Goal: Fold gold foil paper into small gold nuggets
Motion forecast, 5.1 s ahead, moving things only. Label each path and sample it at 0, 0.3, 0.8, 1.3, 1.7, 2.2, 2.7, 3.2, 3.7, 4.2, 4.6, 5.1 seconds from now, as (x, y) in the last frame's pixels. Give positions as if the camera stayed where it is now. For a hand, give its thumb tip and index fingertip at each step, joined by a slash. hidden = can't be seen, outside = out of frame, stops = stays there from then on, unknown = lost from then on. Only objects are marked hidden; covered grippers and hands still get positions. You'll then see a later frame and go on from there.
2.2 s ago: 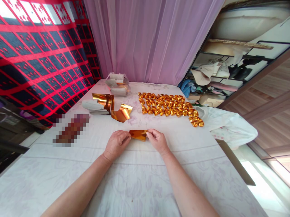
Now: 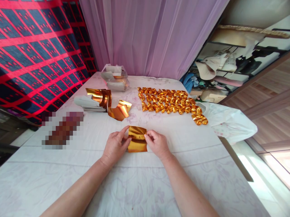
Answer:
gold foil paper sheet with white back: (137, 139) (139, 139) (139, 138) (139, 137) (139, 136) (139, 134) stops
left hand: (129, 138)/(130, 126) (132, 141)/(134, 138) (135, 146)/(136, 140) (137, 150)/(136, 140) (135, 146)/(136, 141) (133, 145)/(136, 135) (143, 156)/(143, 143) (144, 158)/(142, 142) (142, 156)/(141, 142) stops
right hand: (146, 135)/(145, 137) (147, 135)/(146, 137) (147, 135)/(146, 132) (143, 146)/(142, 141) (144, 141)/(143, 143) (143, 136)/(145, 140) (144, 134)/(145, 139) (144, 134)/(144, 137) (145, 134)/(144, 137) (145, 134)/(144, 137) (146, 135)/(144, 137) (146, 135)/(145, 129)

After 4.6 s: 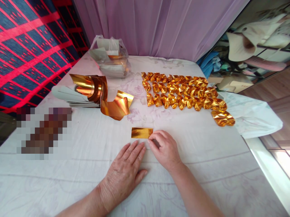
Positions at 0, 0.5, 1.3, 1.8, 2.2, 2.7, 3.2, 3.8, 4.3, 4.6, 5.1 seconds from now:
right hand: (151, 139)/(149, 141) (151, 138)/(151, 130) (151, 138)/(150, 131) (151, 138)/(150, 131) (151, 138)/(150, 131) (152, 138)/(150, 131) (152, 137)/(150, 132) (151, 137)/(150, 140) (149, 140)/(149, 140) (149, 144)/(149, 139) (154, 144)/(150, 140)

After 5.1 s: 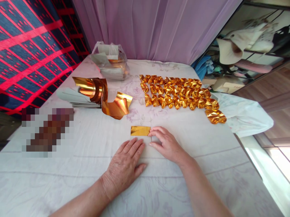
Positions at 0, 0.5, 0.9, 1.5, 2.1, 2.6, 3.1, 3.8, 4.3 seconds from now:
left hand: (146, 163)/(145, 145) (145, 161)/(146, 146) (145, 161)/(146, 144) (145, 159)/(147, 144) (137, 161)/(138, 144) (131, 160)/(132, 144) (135, 157)/(132, 149) (134, 157)/(136, 143) (142, 156)/(143, 139)
right hand: (152, 142)/(148, 137) (153, 138)/(150, 135) (149, 141)/(146, 139) (148, 139)/(146, 138) (148, 139)/(146, 137) (149, 139)/(146, 138) (140, 148)/(138, 135) (147, 156)/(144, 138) (146, 158)/(144, 139)

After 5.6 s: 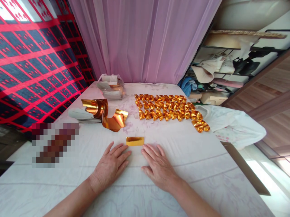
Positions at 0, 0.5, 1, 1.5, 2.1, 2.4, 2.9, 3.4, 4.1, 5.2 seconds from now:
left hand: (127, 160)/(131, 153) (129, 153)/(131, 145) (129, 154)/(132, 148) stops
right hand: (142, 166)/(139, 151) (147, 149)/(143, 144) (146, 149)/(144, 146) (146, 149)/(143, 147) (146, 149)/(143, 148) (145, 149)/(144, 149) (145, 148)/(143, 147) (144, 149)/(143, 146) (145, 149)/(142, 148) (145, 149)/(143, 151)

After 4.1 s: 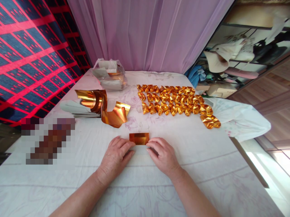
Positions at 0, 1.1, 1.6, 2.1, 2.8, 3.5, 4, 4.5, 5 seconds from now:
gold foil paper sheet with white back: (140, 142) (140, 142) (138, 142) (138, 147) (138, 148) (137, 149) (134, 147) (138, 143) (140, 140)
left hand: (132, 150)/(135, 146) (132, 150)/(134, 146) (133, 152)/(134, 146) (130, 146)/(133, 148) (127, 147)/(127, 141) (126, 145)/(126, 147) (125, 143)/(124, 136) (129, 148)/(129, 148) (129, 148)/(130, 147)
right hand: (149, 147)/(147, 146) (150, 147)/(148, 150) (150, 150)/(146, 151) (148, 153)/(147, 158) (147, 153)/(146, 153) (147, 152)/(146, 152) (145, 152)/(141, 150) (143, 155)/(138, 143) (142, 156)/(137, 142)

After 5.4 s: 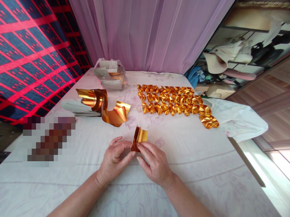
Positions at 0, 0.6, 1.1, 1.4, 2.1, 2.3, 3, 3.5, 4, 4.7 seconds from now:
gold foil paper sheet with white back: (139, 139) (136, 142) (142, 142) (143, 143) stops
left hand: (134, 152)/(135, 149) (135, 154)/(140, 152) (130, 148)/(131, 145) (132, 151)/(133, 137) (136, 156)/(140, 149) (141, 163)/(143, 147) (142, 164)/(142, 147) (139, 161)/(142, 146) (139, 161)/(142, 146) (139, 158)/(143, 150)
right hand: (139, 156)/(135, 144) (146, 150)/(141, 153) (153, 145)/(152, 154) (154, 142)/(152, 149) (153, 140)/(152, 144) (153, 140)/(152, 144) (152, 142)/(149, 139) (154, 146)/(148, 144) (158, 150)/(148, 145) (155, 152)/(148, 148)

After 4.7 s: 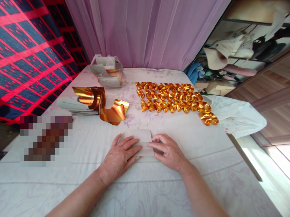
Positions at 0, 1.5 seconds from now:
right hand: (155, 150)/(147, 146) (151, 141)/(152, 146)

